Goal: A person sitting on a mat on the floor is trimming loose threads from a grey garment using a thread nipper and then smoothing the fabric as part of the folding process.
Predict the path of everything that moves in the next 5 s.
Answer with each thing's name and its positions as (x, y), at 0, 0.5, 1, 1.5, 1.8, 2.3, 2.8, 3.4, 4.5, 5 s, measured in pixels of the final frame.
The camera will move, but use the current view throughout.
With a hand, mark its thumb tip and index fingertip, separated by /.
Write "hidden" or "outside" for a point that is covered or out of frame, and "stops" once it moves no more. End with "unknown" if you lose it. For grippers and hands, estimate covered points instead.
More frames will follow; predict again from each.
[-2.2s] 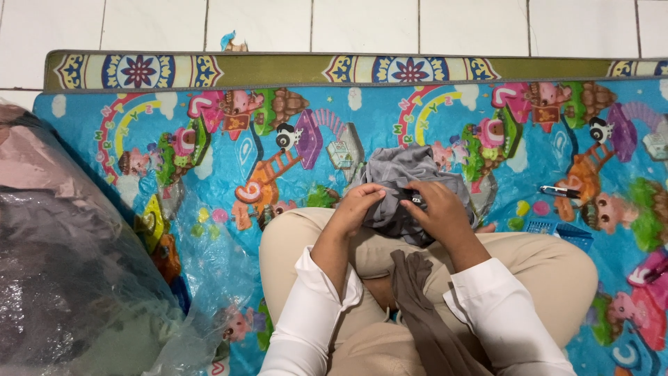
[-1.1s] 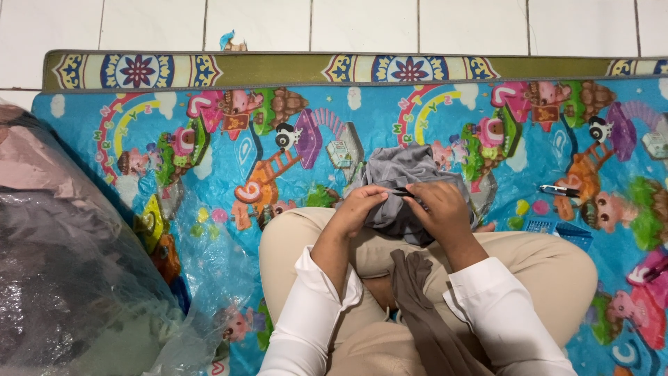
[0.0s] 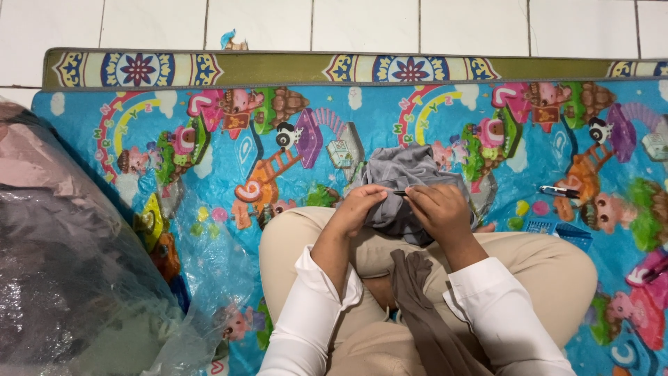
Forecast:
black thread nipper: (402, 193) (400, 193) (400, 192) (400, 192) (415, 196) (427, 187) (423, 189) (429, 190) (404, 188) (403, 186)
left hand: (383, 193)/(388, 190) (385, 194)/(390, 191) (385, 193)/(390, 189) (386, 194)/(392, 191) (387, 195)/(394, 191) (390, 199)/(392, 194) (388, 193)/(391, 191) (393, 203)/(395, 198) (383, 189)/(388, 185) (383, 190)/(389, 186)

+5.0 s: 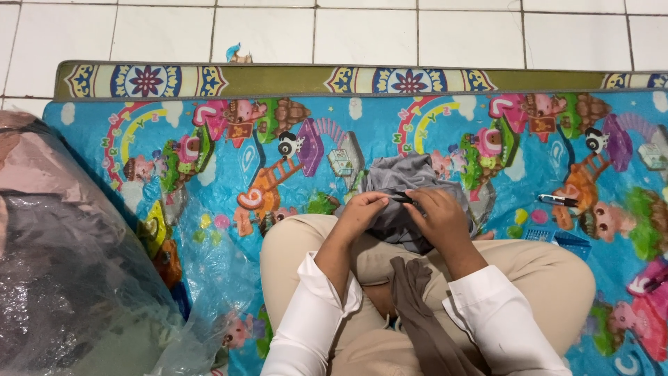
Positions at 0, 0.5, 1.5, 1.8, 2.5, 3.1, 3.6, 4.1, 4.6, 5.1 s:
black thread nipper: (403, 197) (400, 199) (399, 198) (400, 199) (399, 200) (404, 198) (403, 198) (423, 201) (441, 192) (435, 197)
right hand: (409, 204)/(410, 194) (407, 203)/(408, 195) (408, 201)/(408, 198) (408, 202)/(408, 198) (407, 203)/(408, 197) (410, 203)/(412, 196) (409, 203)/(411, 195) (405, 205)/(410, 189) (425, 196)/(428, 197) (420, 198)/(424, 197)

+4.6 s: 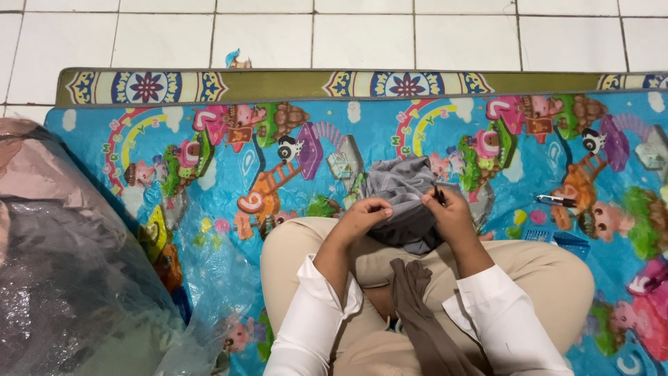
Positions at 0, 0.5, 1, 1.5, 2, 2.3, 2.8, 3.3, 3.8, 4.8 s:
black thread nipper: (438, 195) (432, 199) (409, 203) (402, 201) (401, 198) (399, 200) (397, 200) (396, 200) stops
left hand: (391, 213)/(393, 210) (383, 207)/(388, 204) (380, 200)/(387, 198) (381, 201)/(387, 198) (382, 203)/(387, 200) stops
right hand: (423, 199)/(426, 200) (418, 201)/(422, 199) (406, 211)/(407, 194) (404, 207)/(402, 193) (405, 204)/(402, 192) (405, 203)/(401, 194) (403, 204)/(401, 197) (404, 205)/(400, 196) (403, 205)/(400, 198) (401, 207)/(398, 201)

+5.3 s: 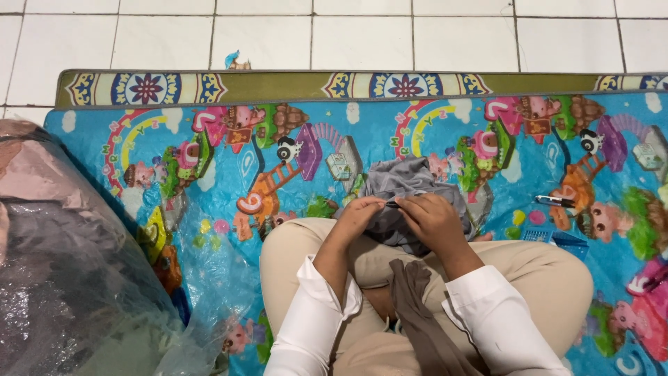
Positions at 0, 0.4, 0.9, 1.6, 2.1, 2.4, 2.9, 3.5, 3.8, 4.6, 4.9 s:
black thread nipper: (394, 205) (394, 204) (412, 205) (425, 198) (398, 203) (397, 201) (394, 200) (393, 200) (394, 200) (429, 198) (435, 195)
right hand: (399, 208)/(397, 201) (400, 206)/(397, 201) (399, 211)/(401, 206) (412, 202)/(415, 201) (402, 210)/(400, 196) (401, 207)/(400, 194) (400, 205)/(399, 197) (400, 204)/(399, 199) (402, 204)/(402, 198) (413, 201)/(415, 201) (416, 201)/(418, 200)

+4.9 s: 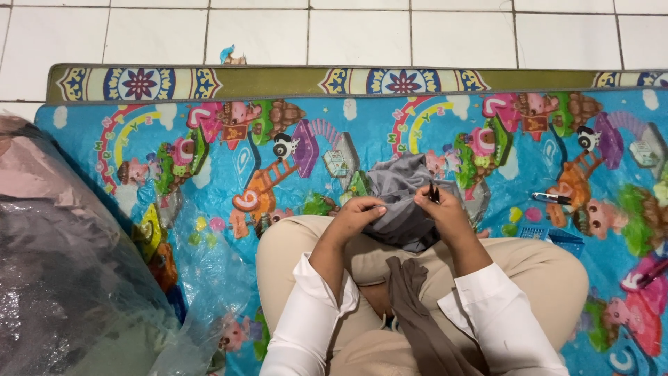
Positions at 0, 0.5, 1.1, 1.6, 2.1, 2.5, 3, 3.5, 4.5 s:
black thread nipper: (434, 192) (409, 198) (400, 196) (400, 197) (398, 196) stops
left hand: (384, 211)/(388, 210) (375, 190)/(381, 195) (369, 190)/(374, 195) (370, 192)/(375, 197) (370, 191)/(376, 195) (371, 192)/(376, 195) (371, 192)/(375, 196) (371, 192)/(375, 196) (375, 194)/(382, 192)
right hand: (415, 199)/(417, 197) (401, 208)/(408, 190) (401, 205)/(401, 189) stops

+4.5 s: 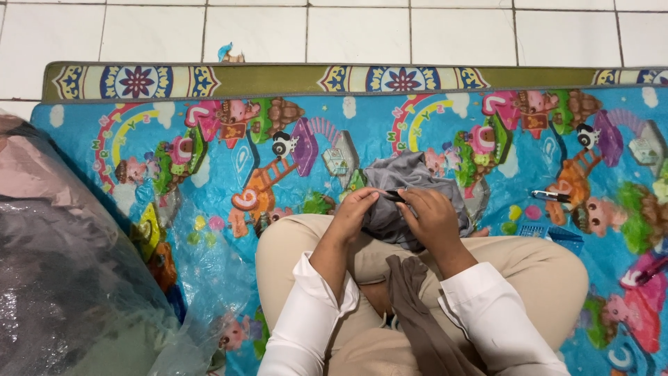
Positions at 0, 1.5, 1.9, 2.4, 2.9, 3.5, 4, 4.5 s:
black thread nipper: (394, 196) (392, 192) (391, 191) (390, 192) (391, 192) (392, 192) (392, 194) (418, 194)
right hand: (399, 201)/(400, 193) (400, 196)/(398, 192) (400, 194)/(398, 189) (399, 194)/(397, 191) (399, 196)/(397, 192) (402, 196)/(400, 191) (401, 196)/(400, 192) (406, 195)/(409, 181)

